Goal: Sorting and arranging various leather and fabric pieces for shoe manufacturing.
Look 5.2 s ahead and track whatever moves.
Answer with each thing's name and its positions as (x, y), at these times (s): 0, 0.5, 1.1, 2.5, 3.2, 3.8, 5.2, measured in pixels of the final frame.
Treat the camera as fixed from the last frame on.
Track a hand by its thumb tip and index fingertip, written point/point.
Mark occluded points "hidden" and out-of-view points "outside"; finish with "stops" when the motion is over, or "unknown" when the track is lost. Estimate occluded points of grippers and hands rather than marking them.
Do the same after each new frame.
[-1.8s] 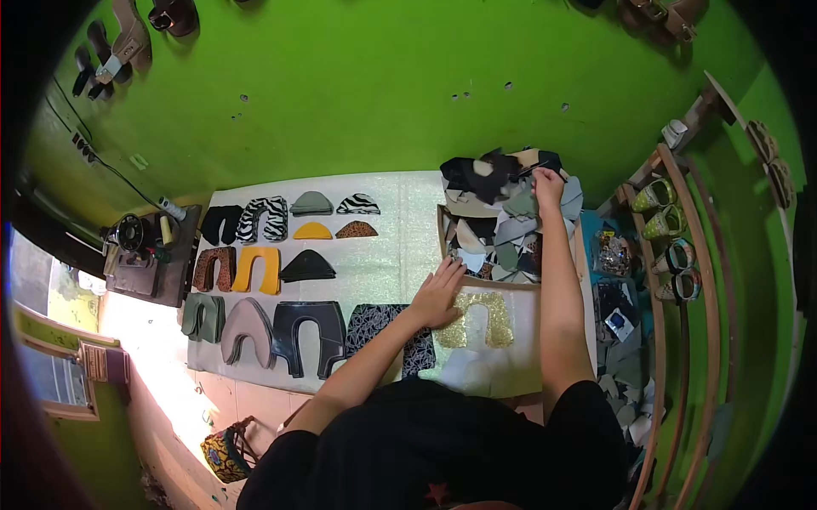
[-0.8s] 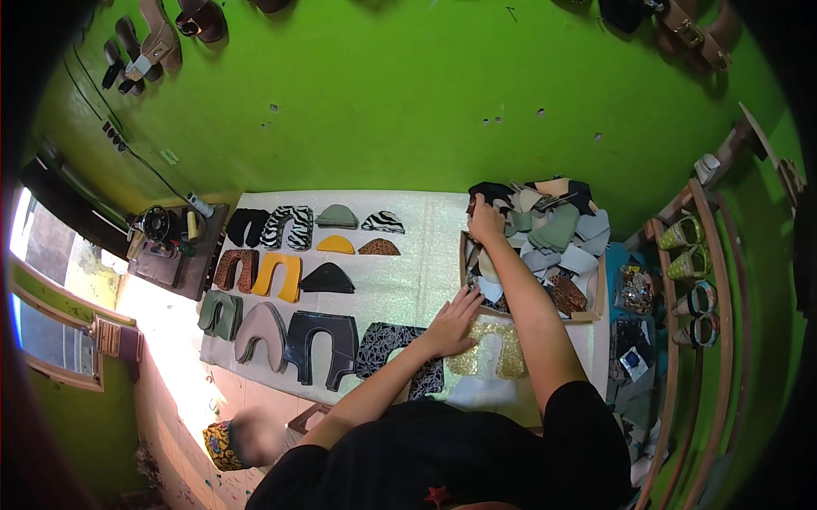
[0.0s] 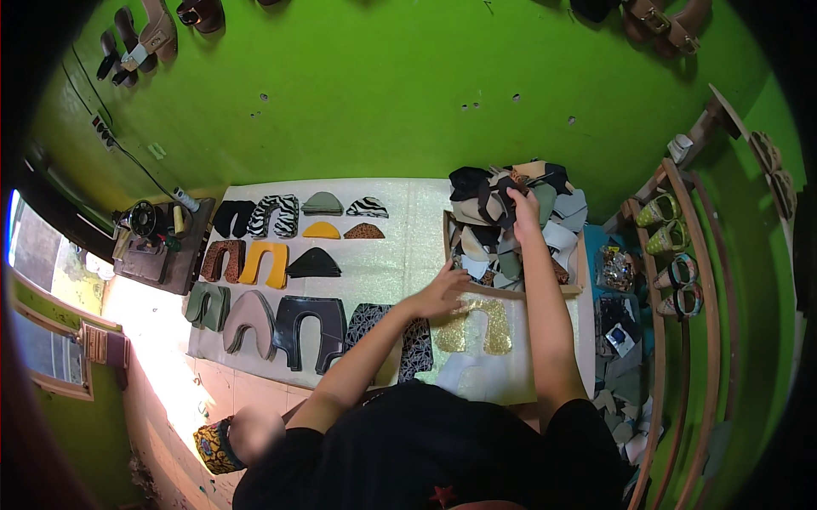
leopard-print U-shaped piece: (506, 194) (466, 243) (390, 281) (304, 317) (300, 307) (297, 290) (284, 304)
left hand: (463, 304)/(469, 277) (457, 239)/(472, 236) (386, 281)/(419, 259) (319, 274)/(335, 287) (296, 281)/(313, 293) (287, 264)/(302, 272) (273, 294)/(290, 295)
right hand: (507, 190)/(507, 184) (450, 271)/(456, 251) (398, 310)/(403, 295) (316, 341)/(303, 329) (324, 274)/(329, 271) (320, 282)/(314, 289) (321, 299)/(317, 269)

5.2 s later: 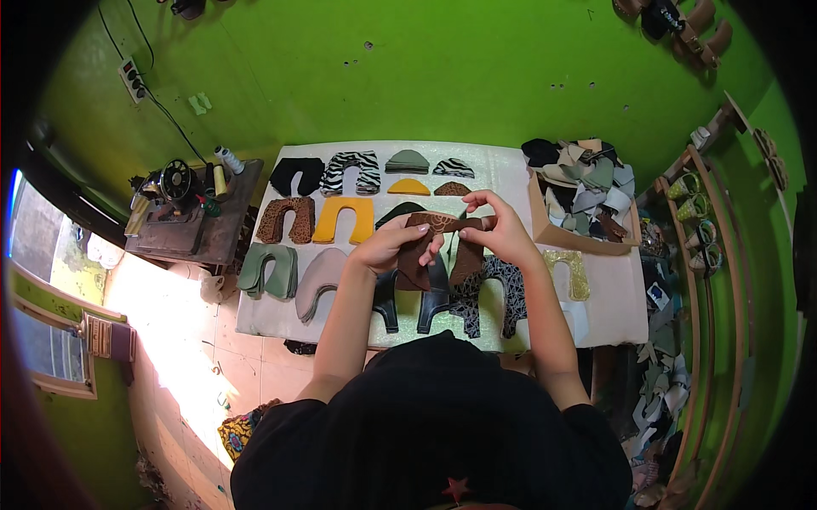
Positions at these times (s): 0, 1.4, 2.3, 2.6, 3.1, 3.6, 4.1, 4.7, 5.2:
leopard-print U-shaped piece: (434, 240) (329, 211) (290, 211) (300, 213) (291, 210) stops
left hand: (427, 226)/(444, 228) (303, 236)/(305, 228) (270, 226)/(269, 216) (297, 213)/(291, 201) (427, 227)/(421, 209) (529, 254)/(526, 229) (546, 255)/(553, 229) stops
right hand: (465, 236)/(463, 205) (348, 211)/(351, 201) (302, 232)/(307, 218) (330, 222)/(328, 206) (460, 221)/(466, 199) (560, 245)/(570, 232) (565, 252)/(572, 238) (589, 204)/(597, 196) (597, 189)/(601, 188)

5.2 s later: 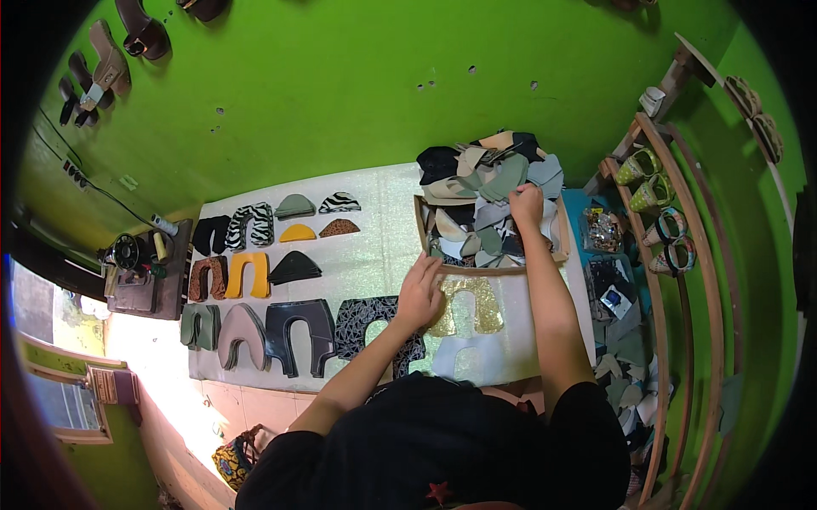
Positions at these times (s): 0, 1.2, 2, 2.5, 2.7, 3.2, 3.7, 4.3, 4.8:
green U-shaped leather piece: hidden (496, 153) (480, 145) (441, 130) (442, 131) (438, 151) (430, 173) (424, 223) (392, 256)
green U-shaped leather piece: (506, 176) (508, 179) (499, 180) (510, 168) (511, 165) (518, 134) (529, 126) (485, 165) (395, 240)
left hand: (437, 286)/(440, 261) (486, 155)/(498, 165) (488, 144)/(490, 146) (440, 132)/(443, 121) (430, 125)/(435, 116) (426, 135)/(433, 129) (428, 145)/(441, 143) (408, 190)/(437, 186) (363, 231)/(418, 224)
right hand: (513, 192)/(520, 190) (500, 200)/(497, 198) (505, 168)/(518, 163) (525, 141)/(531, 145) (526, 130)/(532, 136) (518, 110)/(522, 115) (539, 100)/(537, 106) (461, 173)/(465, 166) (389, 274)/(397, 253)

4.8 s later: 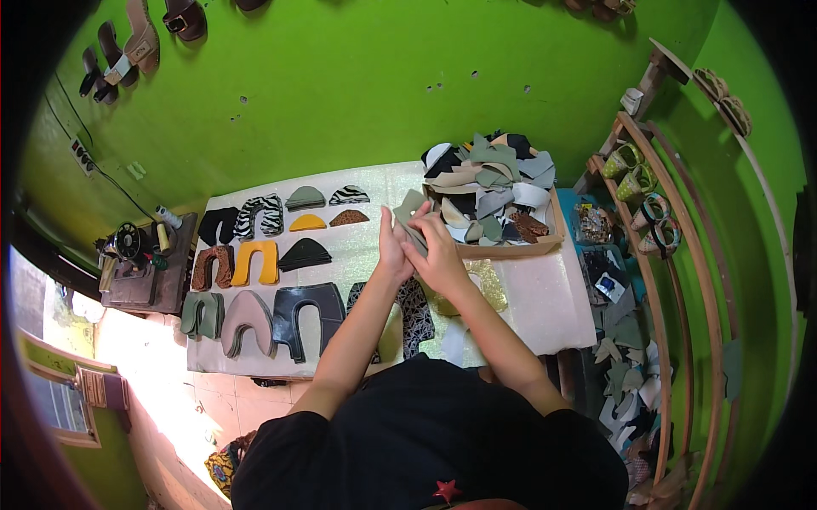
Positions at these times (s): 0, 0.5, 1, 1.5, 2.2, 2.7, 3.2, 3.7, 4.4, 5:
green U-shaped leather piece: (408, 229) (396, 263) (360, 273) (342, 278) (304, 265) (293, 265) (288, 268) (286, 281) (279, 307) (254, 298)
green U-shaped leather piece: (412, 213) (401, 241) (352, 232) (348, 234) (321, 249) (310, 249) (322, 256) (307, 263) (286, 295) (270, 283)
left hand: (383, 204)/(432, 201) (375, 246)/(393, 245) (358, 256)/(370, 248) (343, 269)/(356, 268) (296, 270)/(304, 255) (280, 270)/(292, 253) (288, 266)/(294, 261) (288, 272)/(282, 267) (270, 305)/(294, 280) (256, 291)/(265, 286)
right hand: (408, 243)/(415, 224) (422, 237)/(413, 226) (377, 222)/(365, 208) (369, 223)/(371, 211) (359, 250)/(367, 248) (348, 253)/(352, 250) (348, 250)/(353, 242) (351, 256)/(352, 251) (320, 289)/(312, 290) (297, 271)/(296, 271)

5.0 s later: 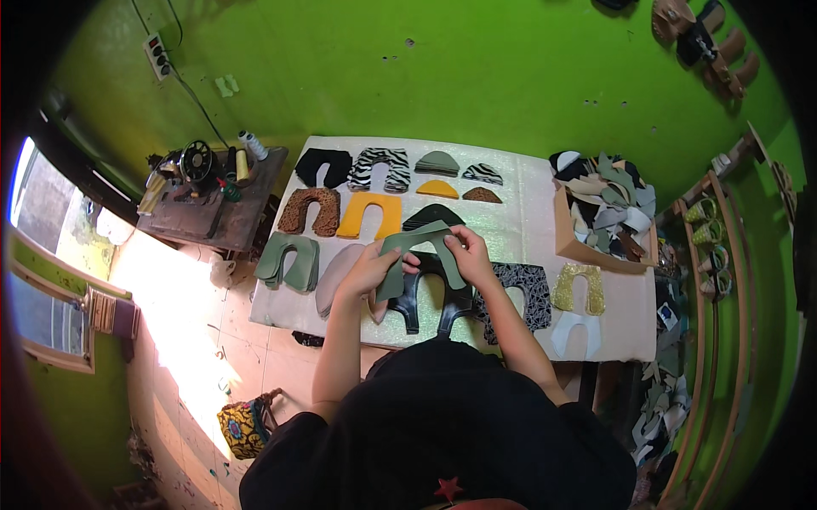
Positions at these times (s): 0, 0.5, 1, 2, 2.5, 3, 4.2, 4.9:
green U-shaped leather piece: (400, 255) (346, 270) (286, 253) (281, 259) (286, 255) stops
green U-shaped leather piece: (425, 242) (378, 242) (299, 252) (286, 260) stops
green half-moon leather piece: hidden hidden hidden hidden hidden (623, 246) (610, 233) (622, 226)
green half-moon leather piece: hidden hidden hidden hidden hidden (603, 239) (586, 241) (584, 233)
left hand: (403, 248)/(409, 244) (345, 270)/(352, 263) (271, 245)/(273, 243) (311, 237)/(306, 229) (500, 254)/(497, 245) (598, 254)/(585, 248) (580, 249)/(574, 247) (585, 240)/(581, 231)
right hand: (446, 236)/(442, 236) (388, 234)/(389, 225) (312, 250)/(316, 248) (345, 267)/(344, 262) (542, 242)/(540, 238) (640, 255)/(639, 253) (608, 235)/(608, 233) (627, 230)/(627, 229)

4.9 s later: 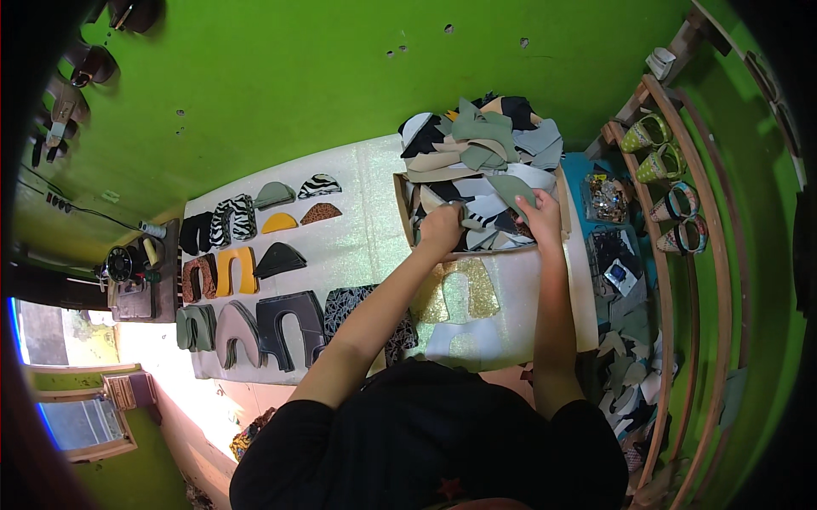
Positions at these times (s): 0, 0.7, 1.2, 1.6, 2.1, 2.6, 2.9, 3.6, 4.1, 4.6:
green half-moon leather piece: (511, 191) (486, 215) (428, 257) (400, 275) (367, 275) (324, 274) (301, 268) (273, 199) (277, 193) (268, 194)
green half-moon leather piece: (458, 214) (439, 241) (416, 252) (395, 273) (364, 277) (321, 277) (299, 271) (273, 201) (277, 194) (268, 195)
left hand: (461, 223)/(455, 212) (430, 241)/(436, 224) (407, 259)/(416, 229) (392, 279)/(400, 245) (355, 277)/(363, 255) (323, 281)/(324, 277) (299, 273)/(300, 266) (267, 209)/(263, 203) (267, 206)/(269, 200) (313, 219)/(307, 204)
right hand: (517, 197)/(521, 193) (503, 211)/(504, 207) (436, 247)/(442, 237) (418, 255)/(428, 243) (390, 268)/(398, 260) (341, 277)/(353, 272) (322, 259)/(325, 254) (296, 195)/(299, 189) (296, 201)/(298, 193) (364, 214)/(366, 204)

